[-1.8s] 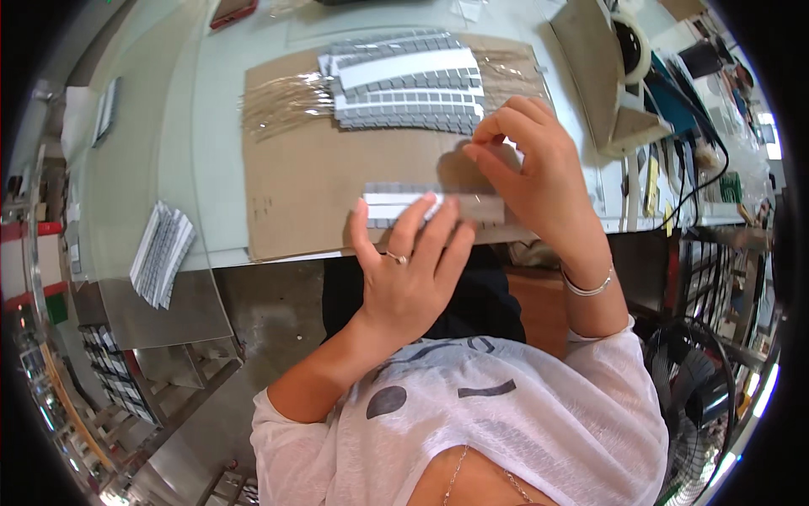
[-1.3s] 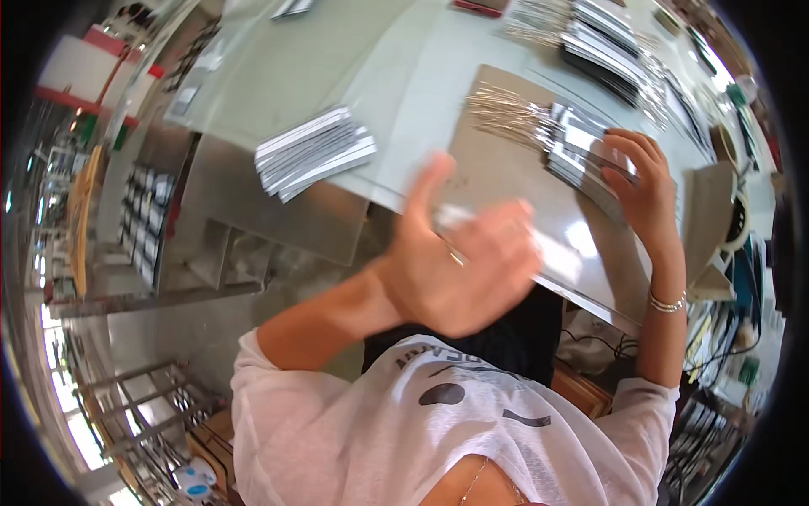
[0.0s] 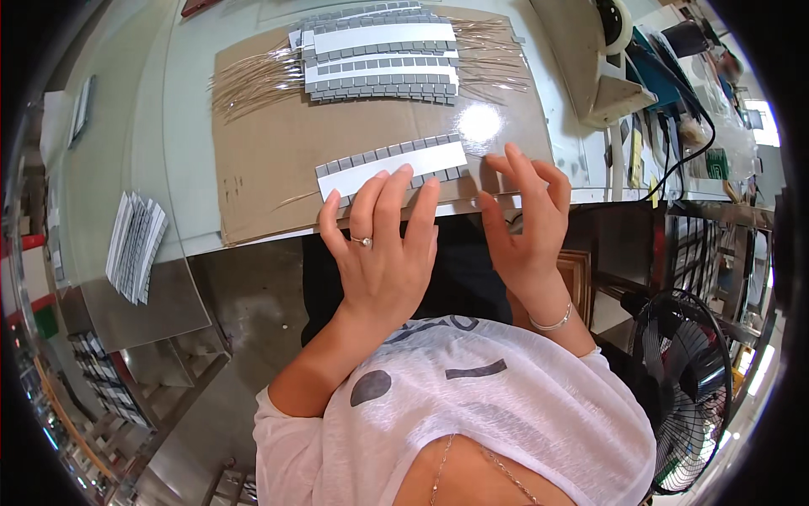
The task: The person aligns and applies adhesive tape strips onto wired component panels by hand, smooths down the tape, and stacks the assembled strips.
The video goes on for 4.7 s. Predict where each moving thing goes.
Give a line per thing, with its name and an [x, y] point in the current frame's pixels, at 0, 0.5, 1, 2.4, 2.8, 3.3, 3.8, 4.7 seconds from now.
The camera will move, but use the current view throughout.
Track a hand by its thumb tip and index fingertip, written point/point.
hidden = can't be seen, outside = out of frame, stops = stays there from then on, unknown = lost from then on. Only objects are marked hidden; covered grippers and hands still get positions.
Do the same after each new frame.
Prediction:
left hand: [419, 227]/[430, 190] [414, 225]/[427, 191] [418, 230]/[432, 187] [430, 224]/[422, 174] [422, 214]/[426, 189] stops
right hand: [488, 194]/[503, 145] [508, 180]/[518, 166] [502, 165]/[494, 145] [304, 191]/[303, 181] [406, 161]/[410, 151] [442, 150]/[445, 145] [448, 151]/[434, 137] [444, 171]/[379, 117]

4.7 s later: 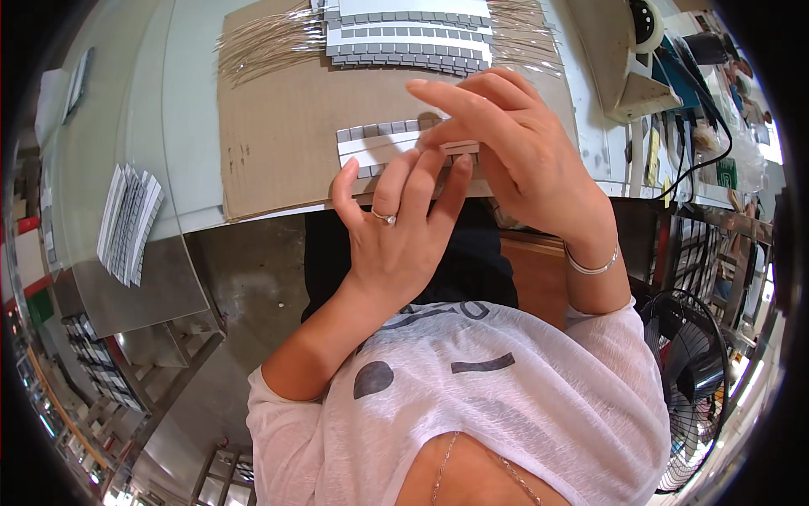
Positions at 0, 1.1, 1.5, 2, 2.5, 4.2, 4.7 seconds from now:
white and gray wired panel strip: [416, 144] [406, 151] [415, 152] [416, 146] [410, 146] [135, 238] hidden
white and gray wired panel strip: [413, 6] [413, 6] [413, 6] [413, 6] [413, 6] [395, 11] [429, 145]
small piece of clear tape: hidden [649, 83] [649, 143] [500, 141] [466, 145] hidden hidden
left hand: [442, 192]/[451, 167] [423, 205]/[444, 171] [435, 194]/[454, 170] [432, 203]/[450, 164] [435, 199]/[457, 165] [233, 236]/[227, 219] [439, 214]/[464, 173]
right hand: [472, 150]/[412, 86] [661, 87]/[652, 87] [639, 134]/[642, 133] [509, 143]/[515, 137] [475, 148]/[481, 141] [450, 68]/[434, 37] [548, 177]/[565, 145]

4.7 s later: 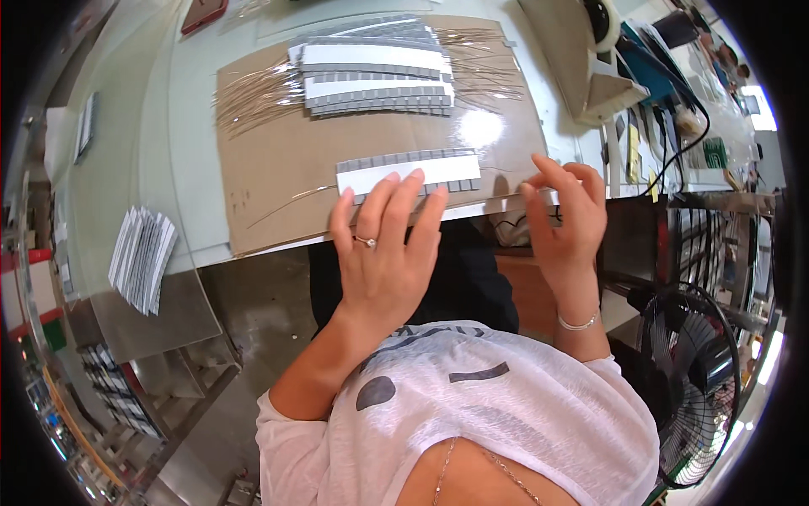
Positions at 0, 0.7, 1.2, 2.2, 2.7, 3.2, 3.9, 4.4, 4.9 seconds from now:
small piece of clear tape: hidden hidden hidden hidden hidden [595, 74] [534, 170] [458, 167] [450, 169]
left hand: [426, 237]/[441, 197] [427, 233]/[442, 191] [431, 223]/[437, 192] [436, 215]/[441, 194] [428, 224]/[438, 197] [418, 236]/[426, 197] [429, 226]/[440, 194] stops
right hand: [524, 190]/[533, 158] [493, 185]/[499, 141] [456, 201]/[444, 162] [446, 163]/[445, 154] [455, 168]/[459, 161] [616, 78]/[614, 82] [544, 169]/[565, 118] [476, 197]/[489, 191] [476, 202]/[488, 195]

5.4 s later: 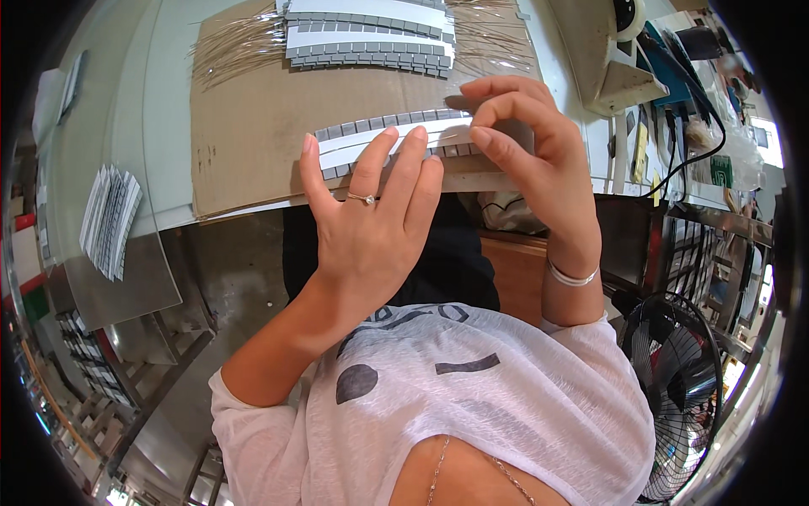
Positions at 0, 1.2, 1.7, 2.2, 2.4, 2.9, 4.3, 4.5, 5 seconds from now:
white and gray wired panel strip: [394, 140] [398, 143] [394, 144] [384, 145] [386, 166] [380, 206] hidden hidden hidden
small piece of clear tape: [459, 132] [440, 138] hidden hidden hidden hidden hidden hidden hidden
left hand: [409, 204]/[427, 161] [411, 204]/[429, 147] [406, 199]/[426, 142] [390, 208]/[397, 155] [375, 202]/[376, 161] [355, 206]/[355, 209] [144, 245]/[108, 198] [144, 237]/[111, 203] [146, 222]/[119, 199]
right hand: [473, 135]/[479, 129] [452, 144]/[458, 132] [454, 121]/[466, 108] [477, 164]/[500, 122] [491, 152]/[504, 121] [495, 124]/[496, 108] [277, 187]/[270, 177] [276, 181]/[272, 171] [284, 185]/[284, 177]

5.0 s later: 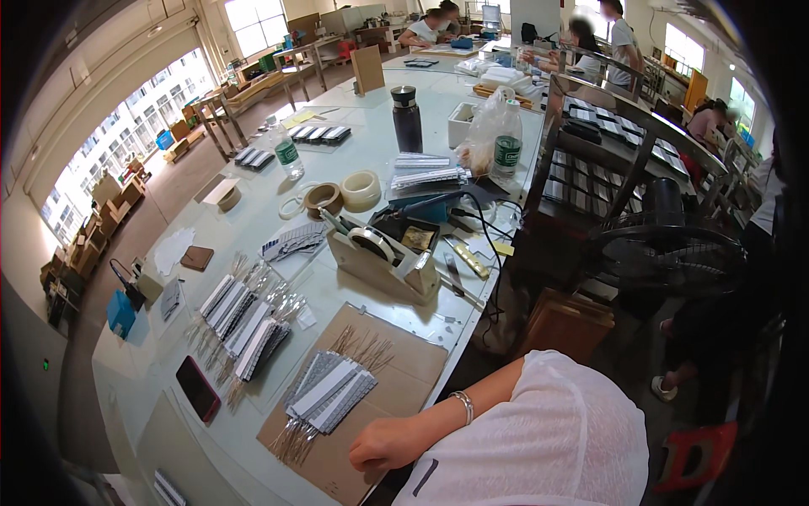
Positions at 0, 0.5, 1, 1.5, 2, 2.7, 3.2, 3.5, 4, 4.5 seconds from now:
bundle of taped panel strips: hidden hidden outside outside [229, 497] outside stops
left hand: outside outside outside outside outside/[210, 501] [304, 474]/[279, 453] [351, 440]/[337, 414] outside unknown
right hand: [373, 468]/[370, 465] [384, 467]/[378, 465] [391, 467]/[387, 466] [410, 459]/[401, 463] [410, 456]/[400, 462] [635, 405]/outside [727, 336]/[703, 424] [559, 460]/[551, 471] [628, 394]/[642, 419] [421, 416]/[409, 410]

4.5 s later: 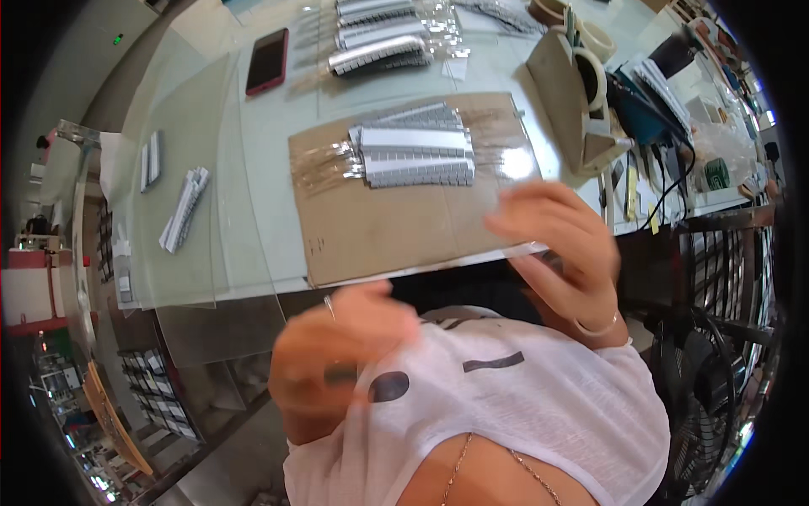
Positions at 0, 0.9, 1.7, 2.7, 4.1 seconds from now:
white and gray wired panel strip: [413, 139] [417, 141] [429, 236] stops
left hand: [378, 403]/[390, 357] [406, 156]/[425, 125] [441, 292]/[446, 257] [461, 267]/[461, 247] [457, 267]/[461, 247]
right hand: [505, 270]/[506, 251] [475, 245]/[468, 227] [527, 248]/[529, 243] [442, 236]/[431, 227] [454, 227]/[401, 192]

